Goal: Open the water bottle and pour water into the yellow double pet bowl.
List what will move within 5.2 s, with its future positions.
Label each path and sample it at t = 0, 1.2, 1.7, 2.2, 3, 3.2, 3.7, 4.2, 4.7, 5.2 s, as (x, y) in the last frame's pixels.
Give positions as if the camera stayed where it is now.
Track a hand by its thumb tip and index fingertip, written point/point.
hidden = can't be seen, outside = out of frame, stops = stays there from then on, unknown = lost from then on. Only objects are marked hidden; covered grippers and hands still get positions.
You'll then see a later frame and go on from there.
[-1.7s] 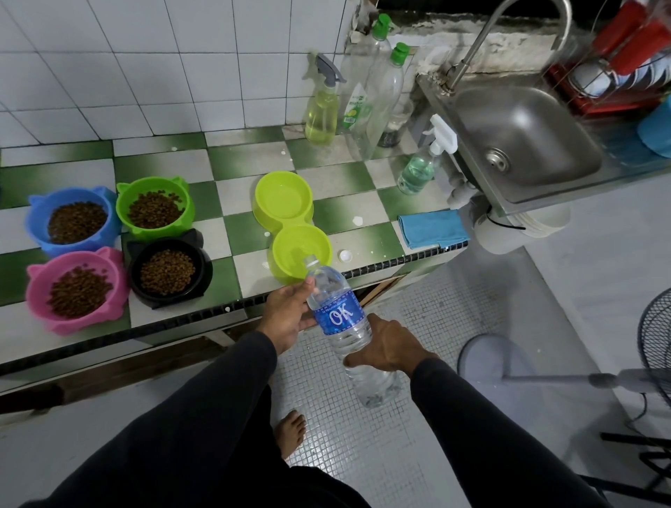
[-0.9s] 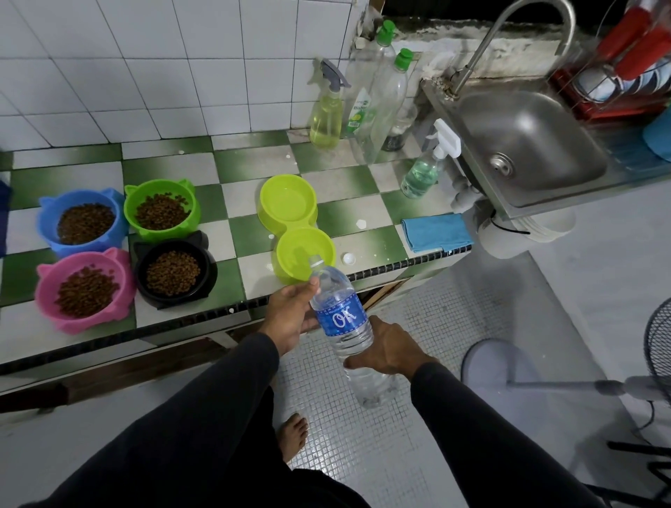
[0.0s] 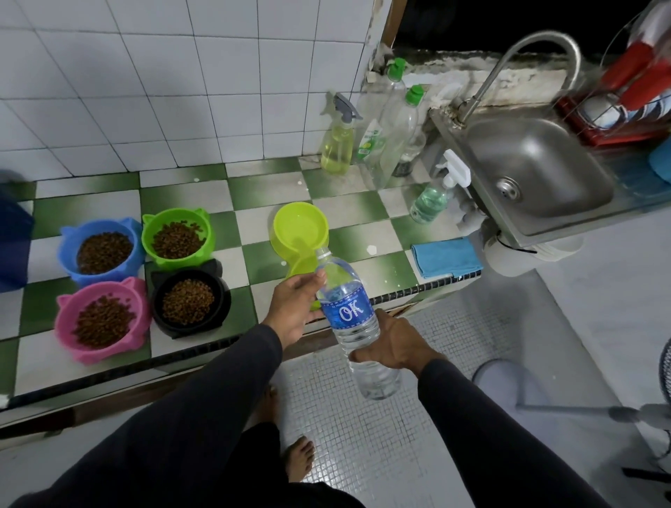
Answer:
clear water bottle with blue label: (353, 323) (347, 293) (347, 293) (347, 293) (346, 293) (347, 293) (349, 279) (367, 240) (385, 210) (381, 210)
left hand: (325, 273)/(326, 279) (314, 242)/(317, 251) (312, 242)/(316, 252) (312, 241)/(315, 252) (313, 242)/(315, 253) (314, 242)/(316, 253) (322, 224)/(322, 236) (353, 191)/(349, 186) (389, 181)/(380, 161) (388, 198)/(383, 170)
right hand: (348, 353)/(361, 321) (341, 319)/(353, 297) (340, 319)/(351, 298) (340, 320)/(352, 299) (340, 320)/(351, 298) (340, 320)/(352, 298) (343, 311)/(362, 283) (352, 273)/(379, 244) (363, 250)/(387, 218) (364, 244)/(373, 218)

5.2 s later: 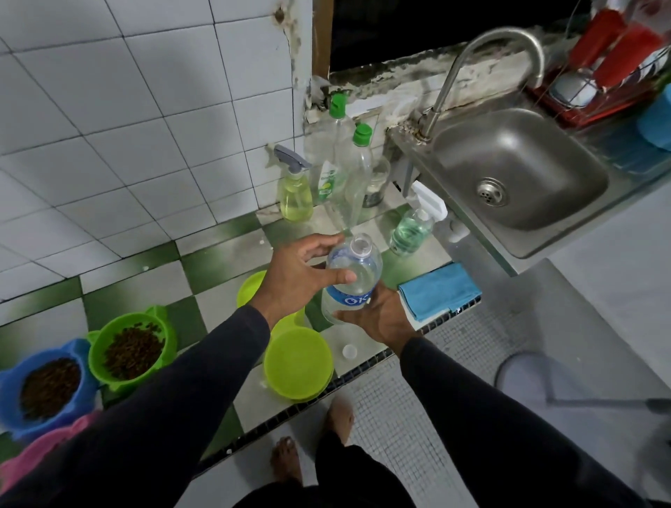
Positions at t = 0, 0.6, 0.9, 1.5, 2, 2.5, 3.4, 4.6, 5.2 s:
white bottle cap: (349, 351) (349, 351) (349, 351) (367, 335) (394, 253) (367, 247) (363, 248) (362, 248) (358, 245)
left hand: (352, 276)/(340, 238) (358, 281)/(342, 245) (357, 283)/(342, 248) (358, 288)/(343, 244) (359, 315)/(340, 263) (359, 311)/(344, 268) stops
right hand: (341, 314)/(345, 281) (348, 344)/(361, 328) (345, 362)/(346, 337) (359, 346)/(364, 328) (383, 260)/(392, 244) (362, 257)/(373, 246) (357, 255)/(353, 234) (354, 258)/(352, 236) (350, 249)/(359, 235)

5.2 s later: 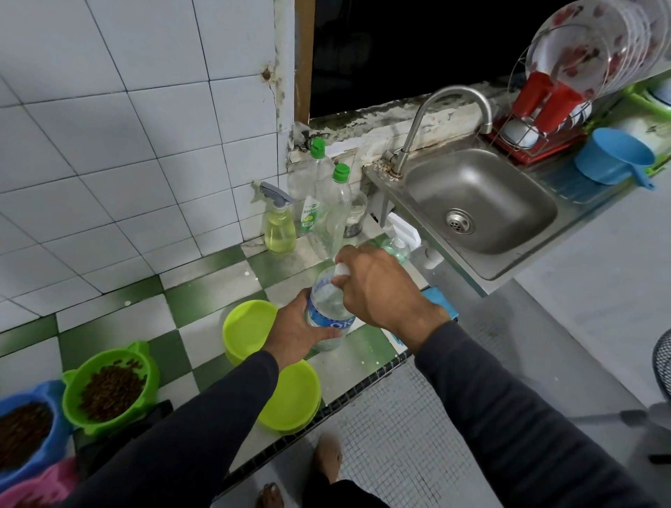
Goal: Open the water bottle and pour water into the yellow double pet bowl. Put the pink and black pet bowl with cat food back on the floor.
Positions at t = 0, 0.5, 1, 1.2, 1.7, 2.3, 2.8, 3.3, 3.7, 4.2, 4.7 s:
clear water bottle with blue label: (329, 307) (330, 309) (318, 327) stops
pink cat-ear pet bowl: (42, 487) (42, 487) (42, 487) (42, 487) (42, 487) (42, 487) (42, 487) (42, 487) (42, 487) outside outside
black cat-ear pet bowl: (117, 436) (117, 436) (117, 436) (117, 436) (117, 436) (117, 436) (117, 436) (117, 436) (117, 436) (153, 454) (145, 457)
left hand: (342, 333)/(326, 296) (342, 338)/(326, 297) (276, 333)/(263, 295) (231, 346)/(215, 305) (107, 435)/(86, 389) outside outside outside outside outside outside
right hand: (335, 275)/(342, 261) (336, 279)/(347, 268) (327, 305)/(332, 280) (301, 324)/(315, 289) (213, 403)/(225, 356) outside/(96, 498) outside outside/(143, 472) (143, 496)/(171, 451) (159, 481)/(177, 461) (145, 490)/(165, 444)

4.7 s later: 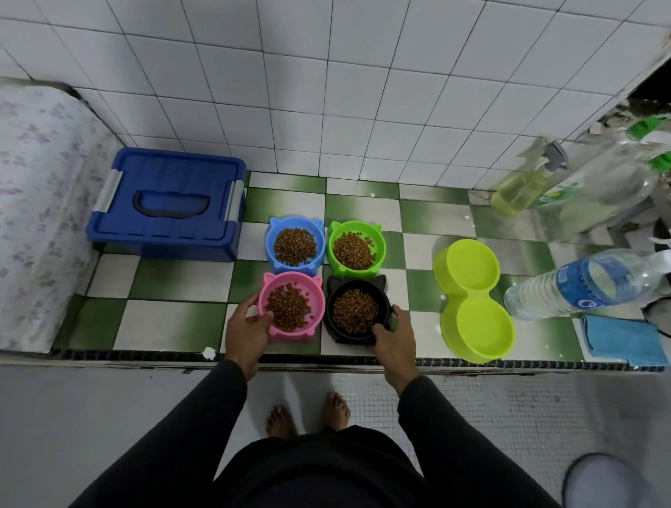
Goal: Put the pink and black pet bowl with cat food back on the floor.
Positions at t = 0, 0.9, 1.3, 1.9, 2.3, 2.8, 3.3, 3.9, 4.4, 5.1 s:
pink cat-ear pet bowl: (290, 306) (266, 255) (233, 242) outside outside outside hidden hidden outside outside
black cat-ear pet bowl: (356, 309) (358, 255) (339, 225) (159, 185) outside outside outside outside outside outside
left hand: (272, 315)/(265, 296) (239, 270)/(226, 249) (200, 260)/(190, 238) outside outside unknown
right hand: (375, 328)/(388, 308) (382, 278)/(398, 252) (368, 245)/(383, 215) (181, 196)/(200, 162) outside outside outside outside outside outside

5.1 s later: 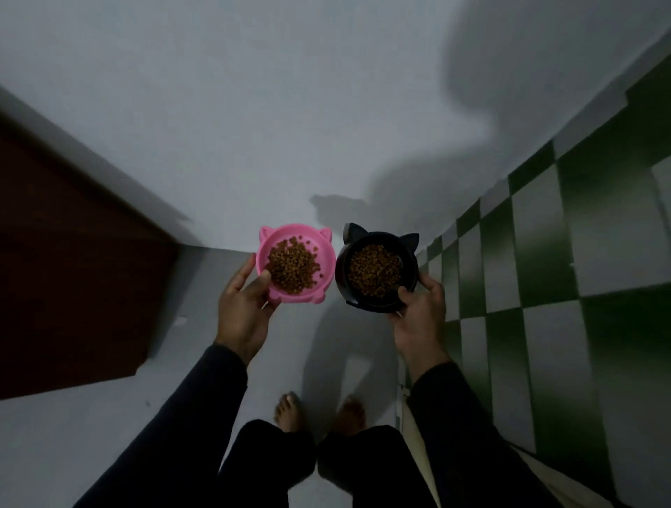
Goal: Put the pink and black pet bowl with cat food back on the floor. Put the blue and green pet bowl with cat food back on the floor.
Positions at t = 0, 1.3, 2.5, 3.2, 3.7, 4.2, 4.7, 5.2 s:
pink cat-ear pet bowl: (295, 263) (303, 290) (295, 292) stops
black cat-ear pet bowl: (376, 269) (349, 294) stops
left hand: (271, 280)/(260, 257) (292, 296)/(286, 287) (284, 294)/(279, 288) (289, 301)/(280, 298) (295, 313)/(289, 303) (287, 307)/(280, 289) (297, 286)/(285, 254) (333, 273)/(335, 218)
right hand: (394, 296)/(413, 269) (359, 304)/(367, 295) (362, 303)/(364, 302) (356, 304)/(369, 300) (341, 319)/(348, 316) (354, 318)/(361, 317) (401, 294)/(411, 291) (488, 325)/(497, 316)

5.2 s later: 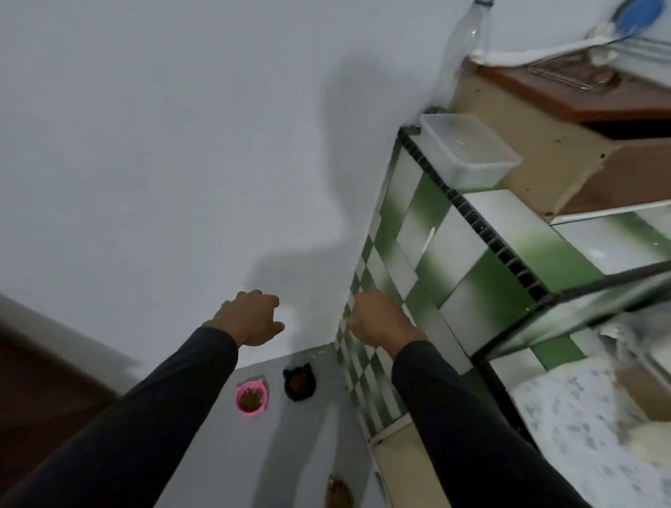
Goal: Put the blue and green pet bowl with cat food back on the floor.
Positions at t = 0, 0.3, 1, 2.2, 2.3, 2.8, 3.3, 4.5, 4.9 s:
left hand: (283, 322)/(275, 299) (303, 342)/(301, 311) outside/(519, 484) unknown
right hand: (352, 317)/(358, 314) (376, 360)/(388, 349) outside unknown

